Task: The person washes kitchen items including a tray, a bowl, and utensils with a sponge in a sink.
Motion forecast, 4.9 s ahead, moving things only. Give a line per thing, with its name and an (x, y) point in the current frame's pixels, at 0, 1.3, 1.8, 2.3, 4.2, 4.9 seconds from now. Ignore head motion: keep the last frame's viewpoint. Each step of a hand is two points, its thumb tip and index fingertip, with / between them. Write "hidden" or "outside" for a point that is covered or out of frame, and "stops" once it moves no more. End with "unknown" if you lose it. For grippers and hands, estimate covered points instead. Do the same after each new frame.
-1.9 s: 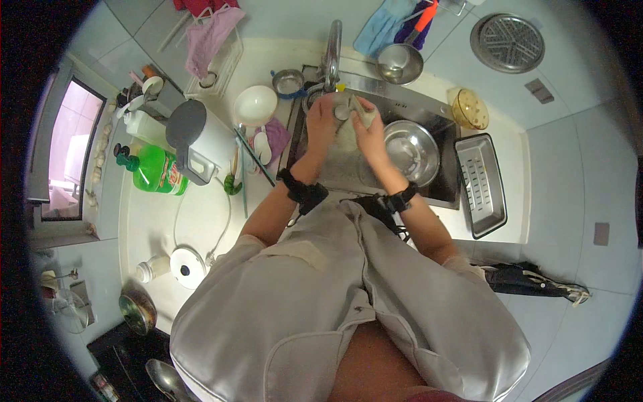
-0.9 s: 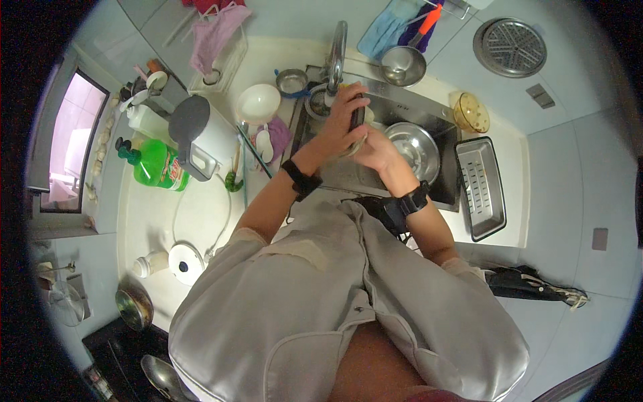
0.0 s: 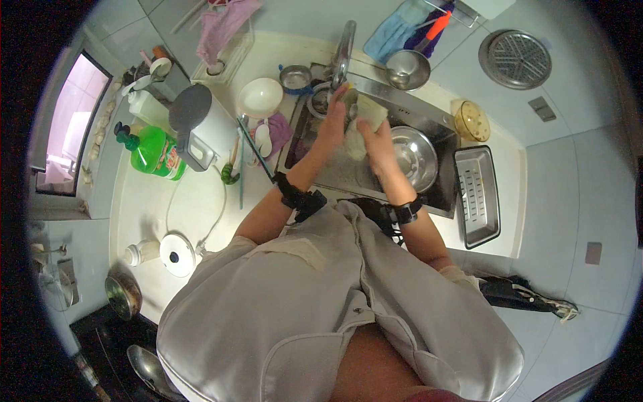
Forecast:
pale green dishcloth: (367, 123) (358, 115) (354, 121) (348, 126) (362, 119) (373, 100)
left hand: (351, 105)/(349, 91) (332, 96)/(357, 102) (319, 89)/(348, 89) (324, 90)/(340, 88) (328, 87)/(345, 91) (336, 91)/(356, 100)
right hand: (360, 118)/(366, 107) (367, 130)/(358, 106) (373, 128)/(357, 114) (354, 135)/(344, 123) (369, 126)/(356, 110) (368, 106)/(362, 95)

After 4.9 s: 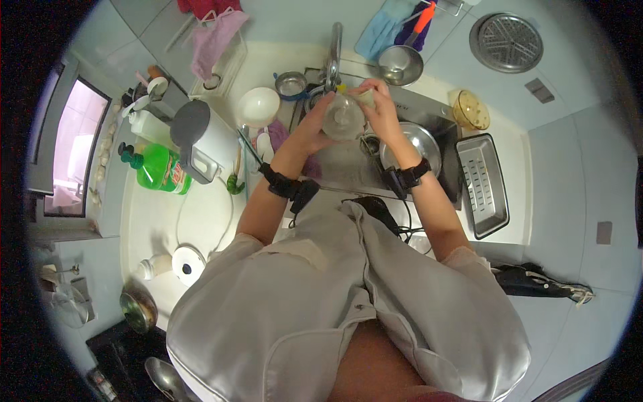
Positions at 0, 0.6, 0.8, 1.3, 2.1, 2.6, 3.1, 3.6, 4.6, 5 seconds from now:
round metal cup lid: (342, 118) (339, 115) (337, 109) (341, 113) (342, 110) (335, 103) (346, 120) (343, 104) (343, 100) (346, 109)
pale green dishcloth: (366, 98) (346, 108) (338, 129) (357, 104) (342, 121) (363, 121) (356, 110) (361, 116) (349, 113) (362, 93)
left hand: (328, 94)/(350, 101) (322, 89)/(349, 95) (319, 90)/(344, 98) (326, 91)/(347, 95) (329, 92)/(346, 96) (323, 86)/(341, 89) (342, 94)/(355, 99) (350, 105)/(347, 87) (335, 86)/(351, 82) (337, 88)/(351, 85)
right hand: (361, 105)/(355, 94) (350, 120)/(339, 101) (348, 132)/(333, 116) (360, 113)/(352, 97) (350, 127)/(339, 108) (361, 121)/(356, 107) (357, 114)/(352, 98) (353, 110)/(357, 103) (348, 114)/(351, 107) (355, 97)/(360, 90)

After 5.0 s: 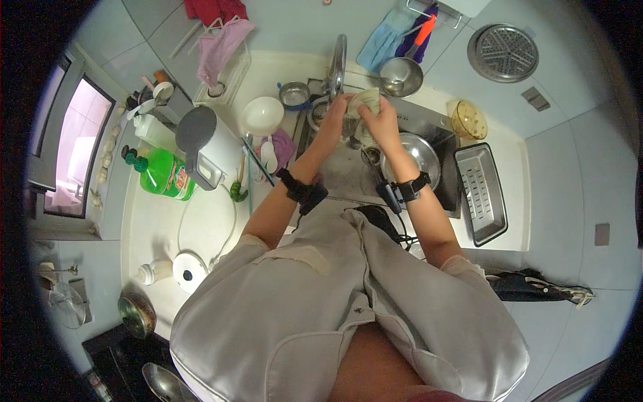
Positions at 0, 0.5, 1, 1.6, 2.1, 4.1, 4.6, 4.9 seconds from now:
round metal cup lid: (351, 119) (352, 118) (352, 122) (354, 113) (355, 113) (372, 121) (383, 111) (385, 111)
pale green dishcloth: (366, 104) (371, 112) (365, 114) (389, 114) (389, 114) (400, 116) (428, 110) (435, 109)
left hand: (343, 99)/(356, 96) (341, 97)/(358, 98) (339, 99)/(357, 101) (366, 123)/(354, 93) (361, 113)/(344, 85) (376, 120)/(368, 107) (386, 116)/(378, 99) (388, 117)/(382, 101)
right hand: (359, 108)/(364, 101) (365, 116)/(372, 107) (362, 121)/(362, 107) (392, 102)/(390, 101) (376, 113)/(378, 97) (391, 109)/(392, 106) (423, 101)/(420, 96) (419, 106)/(423, 98)

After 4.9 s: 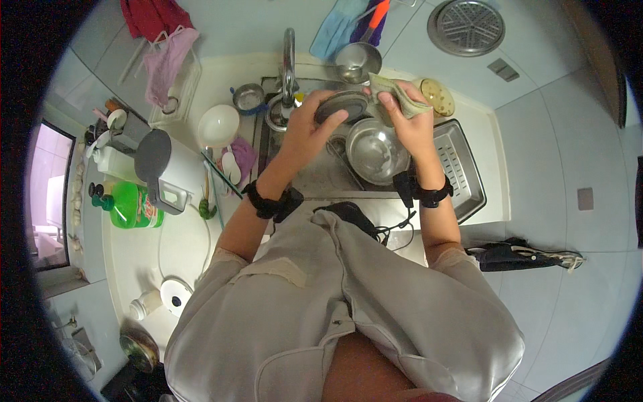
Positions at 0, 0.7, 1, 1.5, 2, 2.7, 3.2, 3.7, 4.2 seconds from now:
round metal cup lid: (342, 108) (341, 119) (340, 121) (336, 121) (336, 116) (336, 122) (336, 117) (321, 105) (206, 106)
pale green dishcloth: (397, 97) (388, 111) (384, 114) (375, 115) (372, 107) (370, 114) (369, 110) (364, 111) (445, 169)
left hand: (346, 114)/(337, 96) (347, 125)/(342, 106) (345, 125)/(342, 108) (336, 123)/(334, 113) (326, 113)/(321, 101) (336, 124)/(332, 112) (320, 116)/(311, 107) (326, 116)/(321, 98) (207, 111)/(198, 110)
right hand: (378, 97)/(383, 87) (373, 111)/(373, 98) (365, 112)/(367, 101) (359, 114)/(362, 106) (359, 103)/(361, 97) (357, 115)/(355, 103) (353, 107)/(354, 95) (348, 110)/(348, 101) (443, 177)/(450, 167)

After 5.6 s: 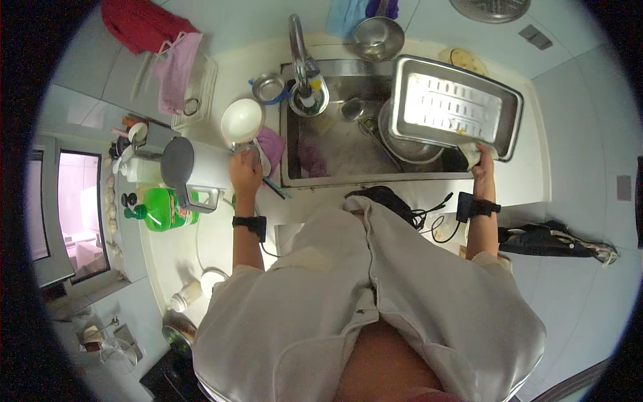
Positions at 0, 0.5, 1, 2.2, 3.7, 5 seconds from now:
pale green dishcloth: (470, 154) (438, 150) (447, 131) (546, 188) (332, 147) (306, 188)
rectangular slotted metal tray: (455, 108) (399, 124) (381, 130) (371, 154) (320, 164) (322, 168)
left hand: (255, 164)/(254, 152) (354, 143)/(348, 128) (337, 143)/(337, 149) (318, 154)/(320, 158) (294, 189)/(293, 183) (295, 197)/(291, 193)
right hand: (477, 143)/(473, 141) (438, 140)/(435, 137) (443, 134)/(449, 124) (541, 179)/(553, 175) (331, 146)/(336, 143) (314, 191)/(297, 192)

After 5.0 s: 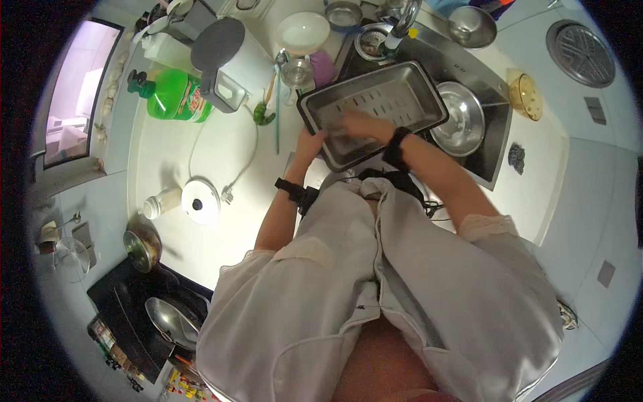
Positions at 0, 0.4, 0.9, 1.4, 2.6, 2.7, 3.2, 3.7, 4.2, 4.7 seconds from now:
pale green dishcloth: (337, 127) (329, 113) (341, 137) (372, 133) (418, 116) (400, 127) (350, 110) (381, 97) (349, 108) (407, 93)
left hand: (324, 131)/(319, 125) (326, 128)/(310, 117) stops
right hand: (345, 133)/(326, 127) (335, 116)/(329, 108) (356, 131)/(334, 126) (387, 129)/(363, 136) (426, 123)/(409, 120) (408, 127)/(390, 131) (366, 117)/(343, 101) (389, 112)/(377, 94) (351, 109)/(354, 104) (412, 106)/(401, 91)

